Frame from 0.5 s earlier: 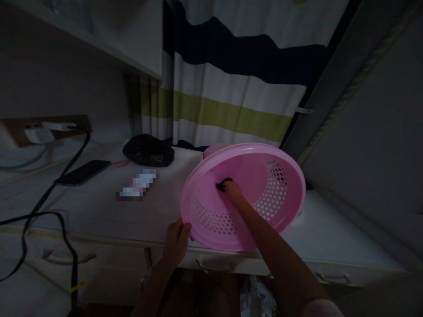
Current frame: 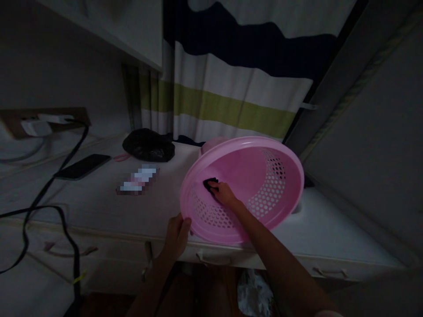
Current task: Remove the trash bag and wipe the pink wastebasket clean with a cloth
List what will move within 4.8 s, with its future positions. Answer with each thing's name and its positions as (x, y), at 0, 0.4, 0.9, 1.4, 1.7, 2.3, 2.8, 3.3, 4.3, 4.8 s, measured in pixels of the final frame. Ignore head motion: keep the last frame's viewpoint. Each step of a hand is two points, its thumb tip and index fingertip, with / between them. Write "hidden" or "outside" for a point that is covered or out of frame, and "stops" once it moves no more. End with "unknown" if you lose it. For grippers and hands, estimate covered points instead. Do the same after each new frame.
small black cloth: (210, 185) (224, 192) (224, 178) (217, 193) (231, 189) (214, 182) (223, 192) (224, 178) (225, 187) (216, 180)
left hand: (190, 217)/(189, 231) (184, 217)/(184, 232) (190, 216)/(189, 227) (197, 220)/(196, 229) (196, 223)/(197, 230) (194, 220)/(195, 228) (195, 215)/(196, 221) (196, 215)/(196, 223) (195, 215)/(195, 221) (207, 224)/(203, 231)
right hand: (212, 190)/(207, 183) (228, 197)/(223, 196) (225, 182)/(222, 181) (221, 199)/(213, 193) (233, 193)/(230, 193) (215, 187)/(211, 181) (226, 199)/(220, 194) (223, 182)/(222, 180) (225, 192)/(223, 190) (215, 182)/(213, 179)

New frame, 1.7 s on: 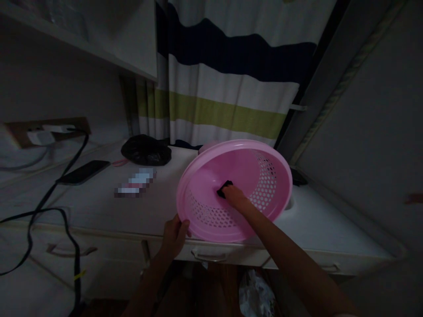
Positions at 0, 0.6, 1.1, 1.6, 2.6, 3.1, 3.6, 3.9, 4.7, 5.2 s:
pink wastebasket: (234, 190) (235, 187) (231, 185) (235, 186) (226, 183) (234, 181) (230, 180) stops
small black cloth: (223, 188) (208, 183) (216, 191) (218, 178) (218, 187) (210, 180) (209, 191) (215, 188) (208, 178) (209, 188)
left hand: (187, 219)/(189, 226) (186, 216)/(187, 224) (187, 212)/(188, 218) (188, 212)/(189, 220) (186, 211)/(187, 218) (199, 220)/(195, 227) (192, 213)/(192, 214) (194, 216)/(193, 218) (193, 213)/(192, 216) (196, 213)/(195, 220)
right hand: (225, 192)/(223, 193) (209, 187)/(206, 182) (219, 197)/(214, 193) (216, 182)/(216, 181) (218, 191)/(216, 190) (209, 182)/(207, 180) (210, 195)/(205, 188) (215, 193)/(212, 189) (206, 181)/(206, 176) (207, 193)/(205, 186)

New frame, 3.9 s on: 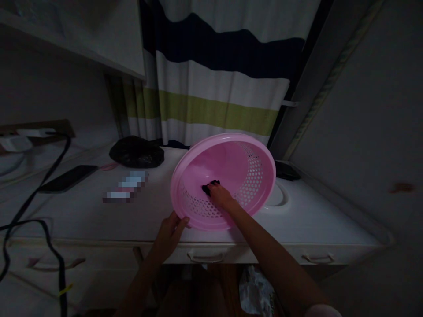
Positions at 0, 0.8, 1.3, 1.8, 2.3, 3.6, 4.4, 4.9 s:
small black cloth: (209, 188) (202, 178) (202, 188) (215, 184) (208, 175) (211, 175) (201, 186) (209, 185)
right hand: (209, 193)/(206, 189) (200, 181)/(200, 176) (201, 193)/(199, 186) (214, 189)/(212, 187) (206, 179)/(207, 177) (210, 177)/(210, 179) (202, 191)/(198, 184) (210, 190)/(205, 185)

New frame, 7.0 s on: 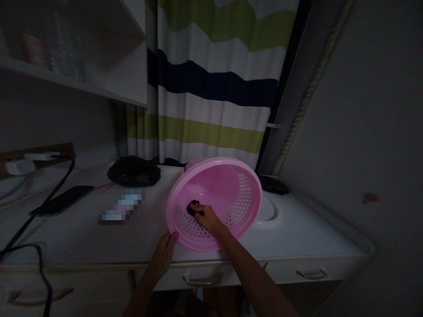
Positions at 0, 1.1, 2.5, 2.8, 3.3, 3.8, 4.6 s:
pink wastebasket: (213, 203) (215, 202) (229, 202) (222, 199) (219, 198) stops
small black cloth: (192, 208) (200, 194) (205, 196) (206, 199) (207, 204) (203, 192) (198, 208)
left hand: (179, 231)/(177, 242) (175, 235)/(178, 235) (187, 239)/(192, 237) (183, 235)/(188, 225) (185, 237)/(190, 234) stops
right hand: (197, 215)/(189, 205) (198, 201)/(196, 195) (203, 202)/(202, 194) unknown

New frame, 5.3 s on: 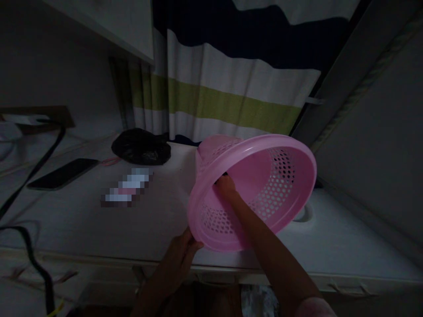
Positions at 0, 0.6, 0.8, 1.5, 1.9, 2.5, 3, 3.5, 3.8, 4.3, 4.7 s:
pink wastebasket: (250, 190) (241, 186) (240, 186) (250, 191) (247, 192) (245, 190) (240, 191) (245, 190) (246, 188) (245, 190) (249, 188)
small black cloth: (223, 176) hidden hidden hidden (222, 197) (211, 182) (213, 194) (224, 176) (210, 184) (229, 188) (221, 175)
left hand: (198, 239)/(203, 230) (198, 242)/(203, 241) (198, 242)/(203, 241) (197, 243)/(202, 241) (200, 245)/(203, 243) (193, 235)/(197, 224) (183, 230)/(188, 242) (194, 236)/(198, 226) stops
right hand: (216, 181)/(216, 180) (193, 184)/(187, 187) (199, 189)/(192, 187) (208, 188)/(208, 187) (225, 205)/(217, 198) (210, 190)/(206, 181) (218, 205)/(208, 191) (223, 183)/(221, 176) (214, 192)/(207, 181) (231, 194)/(224, 191) (218, 182)/(217, 179)

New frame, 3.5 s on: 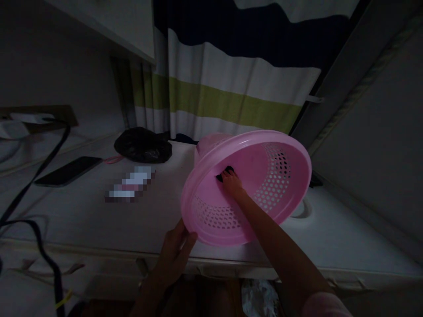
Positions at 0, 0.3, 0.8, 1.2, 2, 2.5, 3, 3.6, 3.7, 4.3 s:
pink wastebasket: (245, 186) (245, 184) (244, 185) (248, 183) (240, 184) (243, 181) (240, 185) (243, 182) (241, 183) (236, 185)
small black cloth: (224, 173) (211, 181) (230, 185) (221, 173) (223, 181) (217, 174) (227, 190) (212, 176) (207, 180) (203, 192)
left hand: (195, 229)/(199, 220) (196, 228)/(199, 221) (196, 230)/(199, 225) (197, 229)/(200, 223) (196, 232)/(200, 225) (197, 229)/(200, 221) (196, 231)/(197, 220) (193, 227)/(195, 220) (192, 226)/(194, 218) (183, 221)/(189, 215)
right hand: (224, 180)/(221, 174) (214, 189)/(207, 178) (231, 191)/(225, 188) (218, 179)/(217, 177) (224, 186)/(219, 182) (215, 181)/(213, 176) (229, 196)/(223, 192) (210, 182)/(208, 176) (209, 186)/(204, 178) (208, 201)/(198, 187)

